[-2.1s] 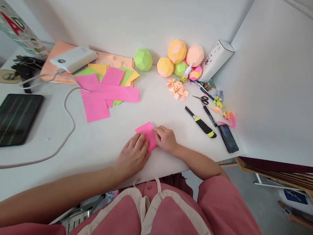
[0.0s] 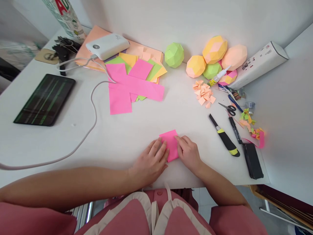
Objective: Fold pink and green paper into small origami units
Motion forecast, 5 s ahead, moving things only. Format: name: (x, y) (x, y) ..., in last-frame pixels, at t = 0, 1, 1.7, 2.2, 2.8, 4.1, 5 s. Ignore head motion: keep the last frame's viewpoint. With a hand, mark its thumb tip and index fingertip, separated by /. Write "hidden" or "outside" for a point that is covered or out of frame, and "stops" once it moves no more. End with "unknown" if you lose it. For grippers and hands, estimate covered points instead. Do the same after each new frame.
left hand: (167, 163)/(168, 150) (168, 162)/(169, 150) (168, 162)/(168, 149) (168, 162)/(168, 149) (169, 162)/(167, 150) (174, 160)/(174, 142) (174, 161)/(173, 142)
right hand: (180, 142)/(173, 137) (180, 142)/(172, 137) (180, 142)/(172, 137) (180, 142)/(173, 137) (180, 142)/(173, 138) (178, 149)/(179, 138) (175, 156)/(183, 138)

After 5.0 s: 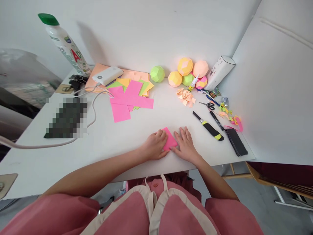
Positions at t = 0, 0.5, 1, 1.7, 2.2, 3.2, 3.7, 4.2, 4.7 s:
small folded pink paper: (169, 139) (167, 139) (167, 138) (165, 144) (160, 136) (173, 137) (161, 128) (166, 136) (169, 130)
left hand: (169, 150)/(167, 136) (169, 150)/(166, 138) (169, 155)/(164, 141) (168, 132)/(166, 136) (160, 127)/(157, 132) (160, 130)/(158, 132) (161, 123)/(167, 126) (168, 132)/(172, 133) (169, 135)/(170, 134)
right hand: (170, 147)/(174, 132) (175, 147)/(171, 145) unknown

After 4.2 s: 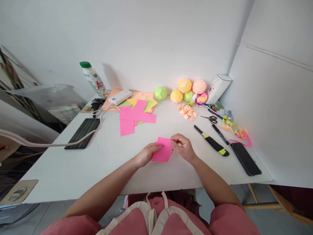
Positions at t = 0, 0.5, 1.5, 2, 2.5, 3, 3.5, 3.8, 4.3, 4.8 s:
small folded pink paper: (163, 149) (166, 143) (168, 153) (169, 152) (167, 151) (166, 151) (167, 151) (166, 151) stops
left hand: (165, 145)/(170, 146) (166, 148)/(168, 147) (160, 150)/(166, 153) (157, 153)/(162, 159) (153, 155)/(163, 160) (160, 160)/(163, 164) (165, 161)/(169, 154) (164, 162)/(168, 154) (164, 164)/(167, 156) (166, 166)/(167, 160)
right hand: (171, 141)/(171, 143) (174, 139)/(173, 141) (173, 156)/(174, 158) (173, 151)/(174, 154) (173, 146)/(172, 150) stops

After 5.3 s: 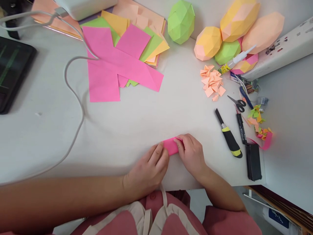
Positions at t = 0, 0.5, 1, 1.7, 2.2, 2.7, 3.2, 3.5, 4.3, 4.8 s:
small folded pink paper: (171, 146) (173, 145) (172, 145) (172, 145) (174, 145) (174, 148) (175, 149) (171, 163) (167, 163) (172, 165)
left hand: (164, 166)/(169, 154) (165, 168)/(170, 154) (166, 166)/(171, 152) (163, 175)/(165, 159) (165, 176)/(163, 158) (170, 159)/(167, 154) (172, 152)/(168, 154) (172, 158)/(168, 161) (163, 157)/(159, 161) (163, 159)/(163, 165)
right hand: (178, 139)/(177, 140) (182, 140)/(178, 142) (182, 140)/(177, 142) (181, 142)/(177, 142) (188, 142)/(185, 130) (176, 155)/(174, 154) (181, 151)/(176, 153) (179, 156)/(175, 157) (175, 157)/(172, 154) (183, 161)/(183, 166)

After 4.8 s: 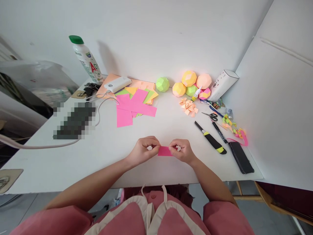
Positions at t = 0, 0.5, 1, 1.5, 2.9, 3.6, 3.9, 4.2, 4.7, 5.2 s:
small folded pink paper: (165, 151) (164, 141) (164, 146) (162, 153) (159, 140) (167, 139) (186, 122) (190, 122) stops
long pink paper strip: (138, 108) (138, 108) (138, 108) (138, 108) (138, 108) (138, 108) (138, 108) (137, 107) (154, 128) (161, 135)
black and yellow utility knife: (211, 140) (211, 140) (211, 140) (211, 140) (213, 137) (220, 141) stops
left hand: (158, 147)/(159, 151) (162, 141)/(160, 138) (161, 145)/(160, 142) (161, 150)/(159, 154) (157, 140)/(153, 134) (159, 142)/(158, 135) (158, 148)/(159, 138) (156, 147)/(157, 137) (156, 138)/(158, 132) (156, 150)/(165, 138)
right hand: (171, 148)/(172, 152) (168, 147)/(167, 141) (168, 144)/(167, 148) (166, 150)/(165, 153) (212, 136)/(214, 130) (170, 137)/(171, 135) (179, 126)/(179, 121) (150, 121)/(152, 113) (168, 145)/(165, 143) (170, 148)/(162, 144)

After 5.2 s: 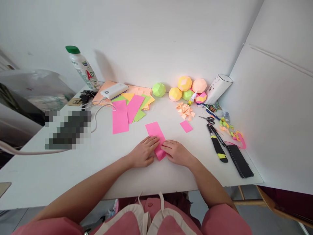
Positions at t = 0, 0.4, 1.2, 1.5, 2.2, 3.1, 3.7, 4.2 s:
long pink paper strip: (156, 140) (160, 141) (160, 149) (158, 147) (155, 145) stops
left hand: (152, 156)/(162, 143) (157, 147)/(162, 150) (164, 173)/(164, 174) (163, 171)/(164, 172) (165, 174)/(163, 158) stops
right hand: (166, 153)/(159, 150) (168, 155)/(163, 143) (169, 145)/(168, 147) (168, 143)/(167, 145) (169, 144)/(164, 142) stops

